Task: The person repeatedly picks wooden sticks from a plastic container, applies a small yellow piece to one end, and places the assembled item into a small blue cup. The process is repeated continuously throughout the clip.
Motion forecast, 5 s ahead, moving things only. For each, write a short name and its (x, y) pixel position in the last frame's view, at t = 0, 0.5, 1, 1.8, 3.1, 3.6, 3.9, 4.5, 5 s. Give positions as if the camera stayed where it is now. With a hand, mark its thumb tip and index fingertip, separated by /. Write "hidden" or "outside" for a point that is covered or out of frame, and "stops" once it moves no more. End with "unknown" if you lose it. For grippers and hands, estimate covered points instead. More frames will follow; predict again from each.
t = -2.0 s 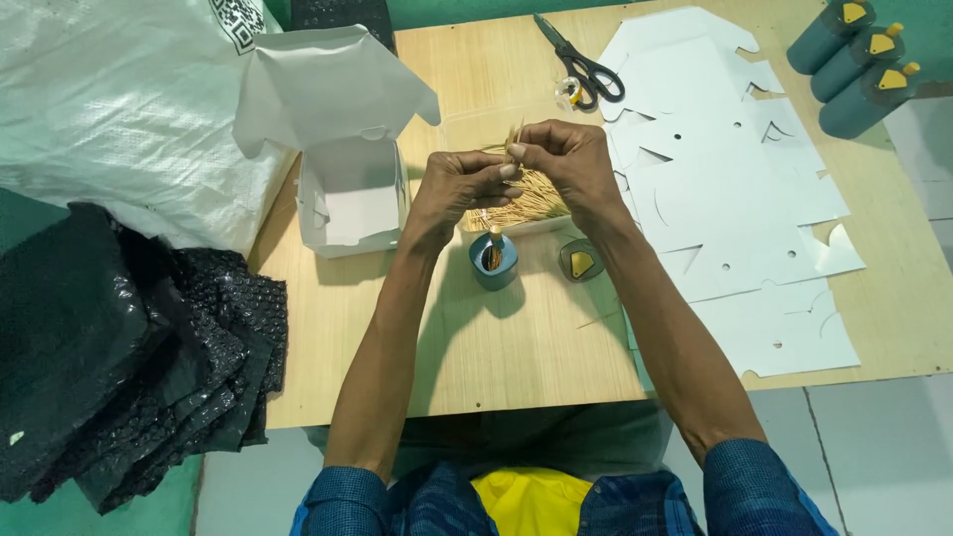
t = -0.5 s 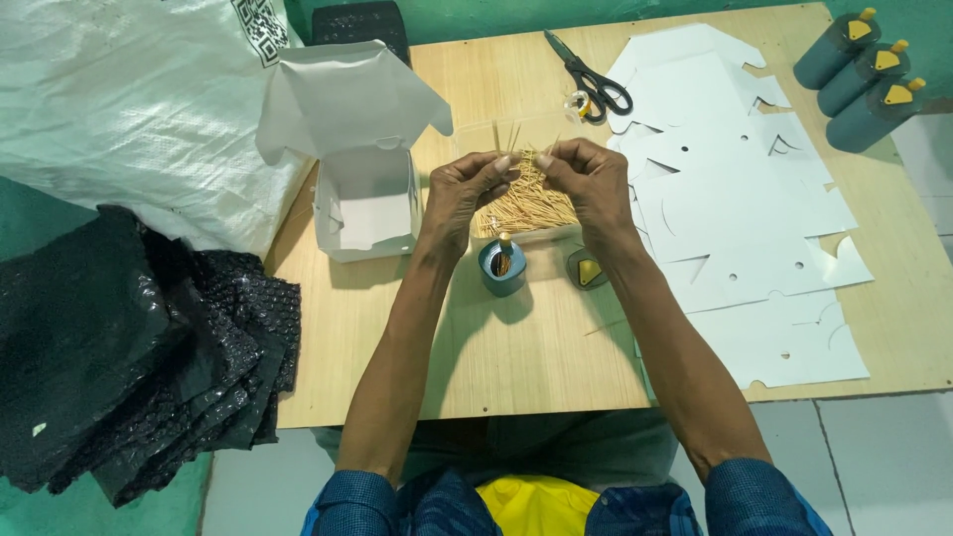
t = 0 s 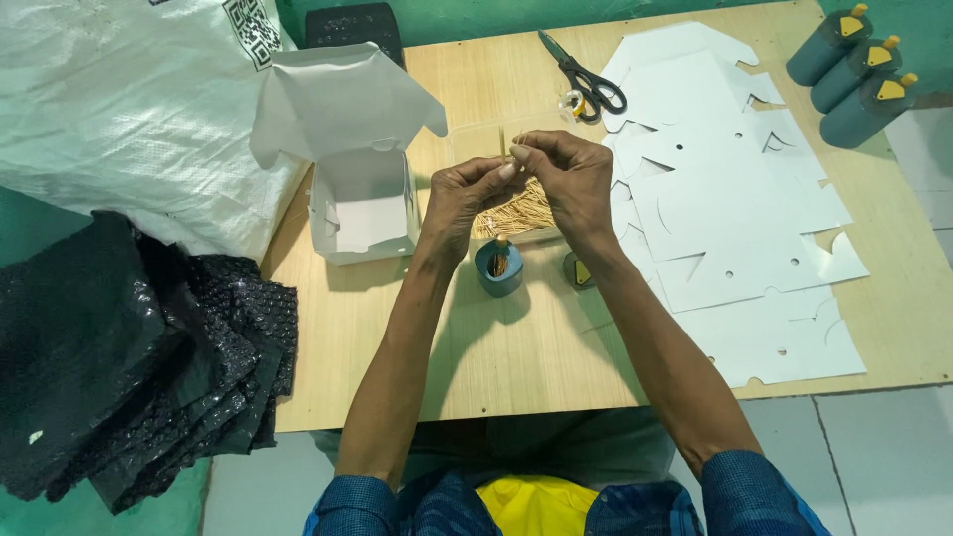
small bunch of wooden toothpicks: (506, 152) (507, 156) (502, 153) (516, 166) (499, 248) (503, 260) hidden hidden hidden
left hand: (517, 165)/(520, 158) (523, 173)/(524, 165) (512, 165)/(514, 159) (526, 182)/(531, 170) (497, 240)/(509, 220) (495, 242)/(504, 221) (492, 245)/(503, 225) (488, 236)/(494, 219) (494, 190)/(508, 184)
right hand: (515, 145)/(517, 140) (516, 146)/(521, 146) (531, 142)/(534, 130) (513, 147)/(507, 135) (508, 241)/(506, 237) (519, 276)/(501, 268) (516, 273)/(512, 244) (523, 265)/(522, 247) (553, 203)/(547, 202)

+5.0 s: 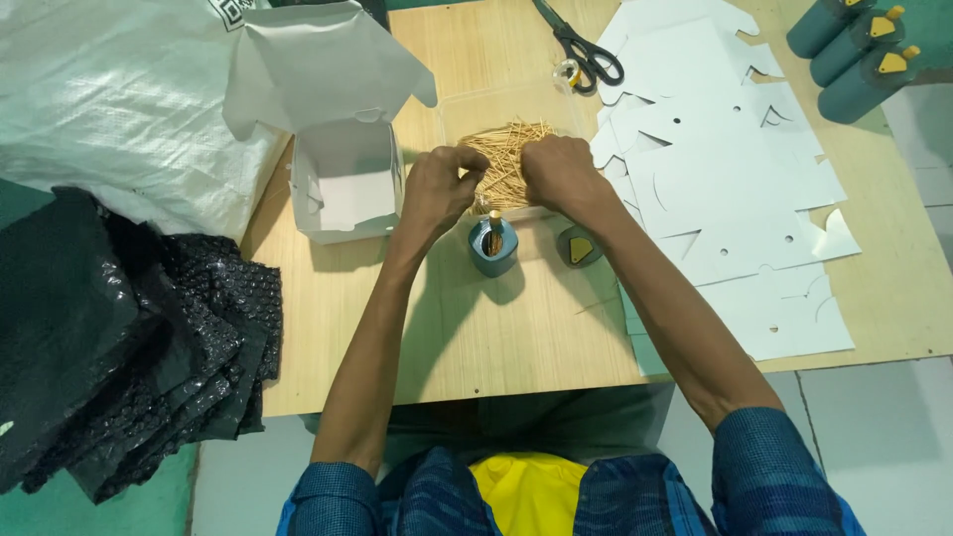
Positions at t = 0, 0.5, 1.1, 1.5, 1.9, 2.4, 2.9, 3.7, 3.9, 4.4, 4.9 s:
small bunch of wooden toothpicks: hidden (515, 157) (519, 144) (518, 147) (517, 144) (511, 129) (501, 124) (480, 136) (500, 137) (518, 140) (520, 145)
left hand: (479, 171)/(493, 165) (500, 168)/(505, 166) (512, 128)/(510, 126) (517, 137)/(508, 126) (518, 138)/(510, 127) (514, 130)/(499, 118) (511, 132)/(502, 120) (486, 144)/(478, 138) (503, 147)/(496, 141) (521, 154)/(515, 145) (524, 160)/(518, 151)
right hand: (539, 185)/(533, 184) (534, 161)/(521, 158) (530, 160)/(529, 148) (521, 160)/(528, 142) (527, 161)/(535, 144) (516, 153)/(511, 141) (515, 153)/(517, 129) (526, 164)/(515, 163) (517, 155)/(517, 142) (512, 141)/(512, 127) (517, 130)/(519, 116)

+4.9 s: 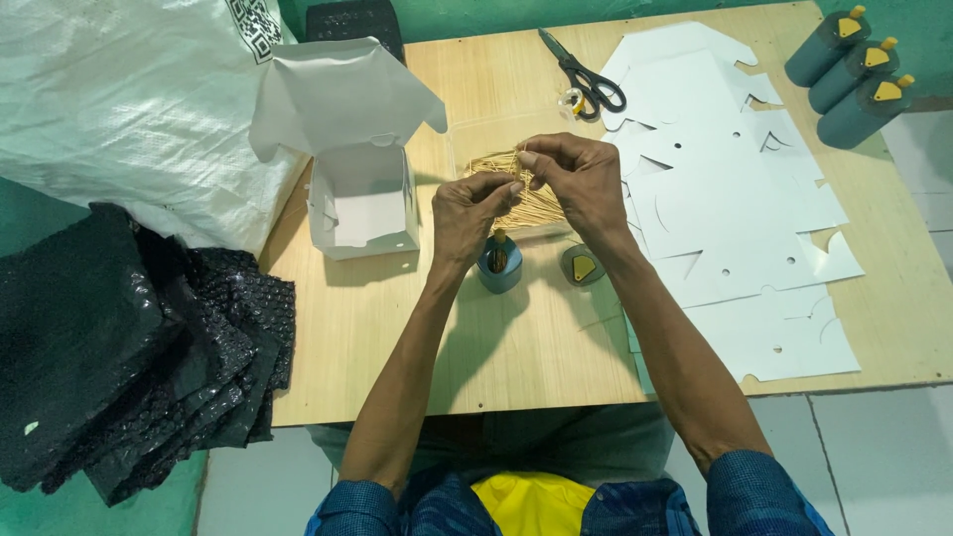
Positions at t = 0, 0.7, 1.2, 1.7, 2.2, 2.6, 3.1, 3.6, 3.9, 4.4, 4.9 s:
small bunch of wooden toothpicks: (521, 170) (526, 175) (524, 175) (527, 195) (501, 250) (496, 253) hidden hidden hidden hidden hidden
left hand: (525, 184)/(519, 176) (525, 186)/(517, 177) (525, 187)/(520, 180) (528, 200)/(528, 189) (478, 203)/(488, 192) (484, 212)/(494, 198) (487, 208)/(498, 196) (494, 201)/(503, 191) (492, 189)/(491, 181) (508, 189)/(513, 178) (528, 184)/(527, 170)
right hand: (518, 156)/(519, 144) (524, 164)/(526, 160) (524, 163)/(526, 160) (521, 174)/(520, 166) (502, 238)/(494, 232) (500, 260)/(498, 255) (536, 200)/(532, 195) (546, 219)/(543, 210) (530, 205)/(527, 193) (538, 175)/(537, 161) (529, 157)/(532, 149)

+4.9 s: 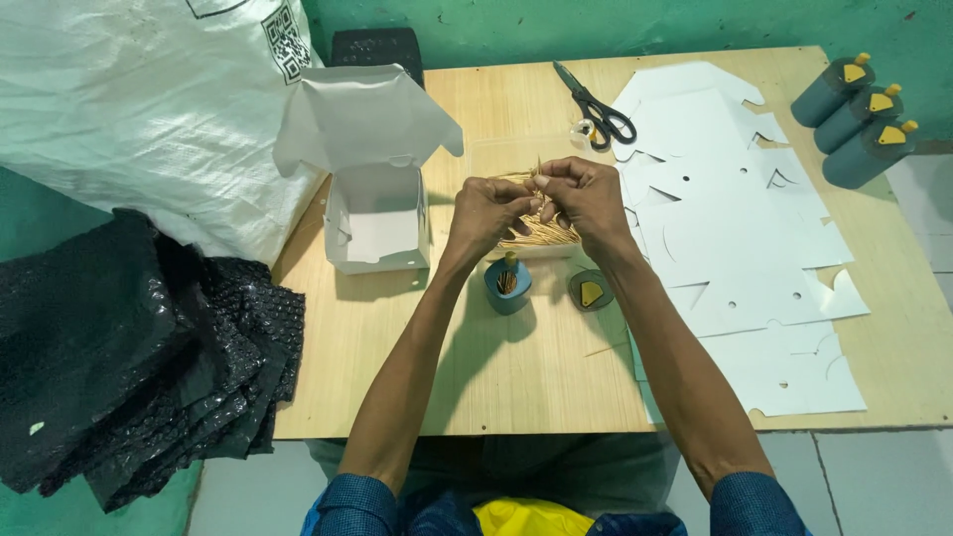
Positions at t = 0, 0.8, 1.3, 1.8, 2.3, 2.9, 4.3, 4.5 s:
small bunch of wooden toothpicks: (536, 182) (535, 173) (498, 169) (500, 173) (527, 183) (529, 176) (528, 237) (514, 262)
left hand: (534, 204)/(534, 190) (542, 185)/(537, 178) (501, 180)/(500, 176) (505, 184)/(501, 181) (528, 198)/(523, 190) (528, 195)/(526, 187) (512, 241)/(512, 222) (488, 268)/(492, 248)
right hand: (536, 178)/(539, 171) (536, 170)/(534, 171) (525, 217)/(514, 211) (537, 191)/(534, 183) (523, 187)/(527, 183) (526, 183)/(528, 180) (532, 224)/(531, 214) (518, 250)/(517, 241)

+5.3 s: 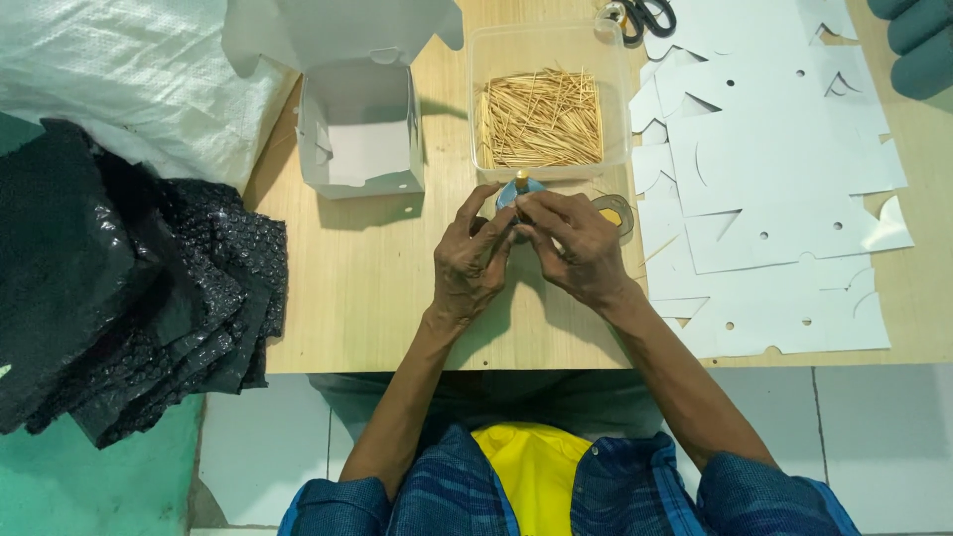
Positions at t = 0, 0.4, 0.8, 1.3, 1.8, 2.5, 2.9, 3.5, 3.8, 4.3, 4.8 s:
small bunch of wooden toothpicks: hidden hidden hidden hidden hidden (565, 102) (570, 65) (571, 79) stops
left hand: (509, 228)/(518, 205) (511, 231)/(507, 199) (508, 229)/(504, 197) (497, 206)/(500, 179) (520, 133)/(535, 118) (530, 89)/(530, 71) (571, 109)/(563, 98) (565, 107)/(566, 97) (562, 110)/(560, 112) (570, 99)/(569, 99) (573, 111)/(574, 90)
right hand: (522, 220)/(518, 200) (522, 217)/(517, 199) (515, 232)/(510, 207) (524, 229)/(521, 203) (582, 128)/(571, 127) (558, 110)/(562, 109) (565, 83)/(573, 80) (567, 62)/(571, 60) (584, 52)/(587, 54) (571, 72)/(571, 67) (563, 75)/(568, 68)

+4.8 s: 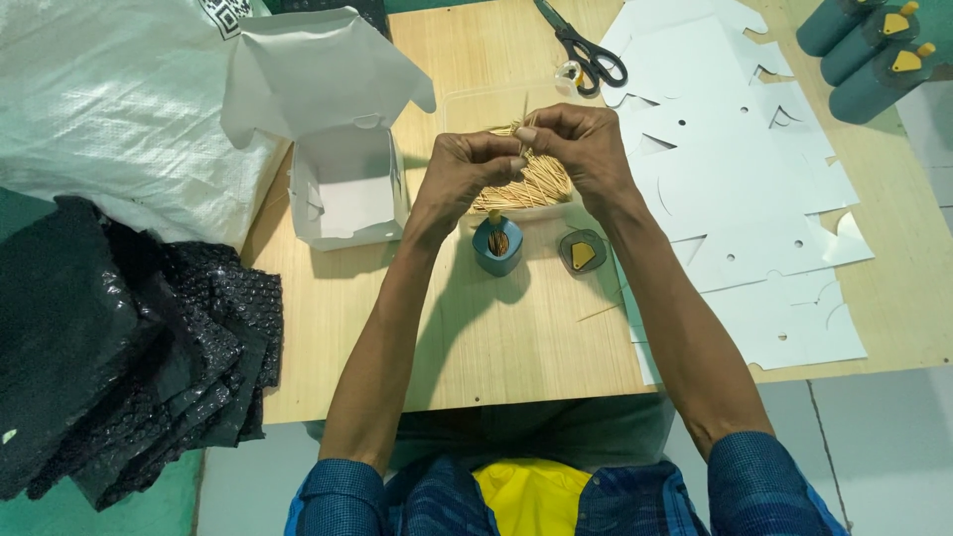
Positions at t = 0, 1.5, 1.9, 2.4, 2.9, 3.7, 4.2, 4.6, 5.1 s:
small bunch of wooden toothpicks: (524, 132) (521, 127) (502, 121) (483, 126) (490, 122) (501, 133) (503, 199) (494, 228) hidden
left hand: (529, 161)/(529, 143) (523, 145)/(519, 138) (505, 133)/(504, 129) (487, 137)/(483, 137) (494, 136)/(492, 133) (502, 149)/(500, 139) (479, 178)/(484, 162) (493, 203)/(499, 185) (480, 201)/(491, 183)
right hand: (515, 132)/(520, 125) (522, 122)/(523, 123) (530, 111)/(520, 110) (532, 146)/(535, 161) (530, 133)/(526, 120) (504, 124)/(507, 110) (510, 193)/(509, 181) (492, 228)/(491, 217) (490, 249)/(480, 234)

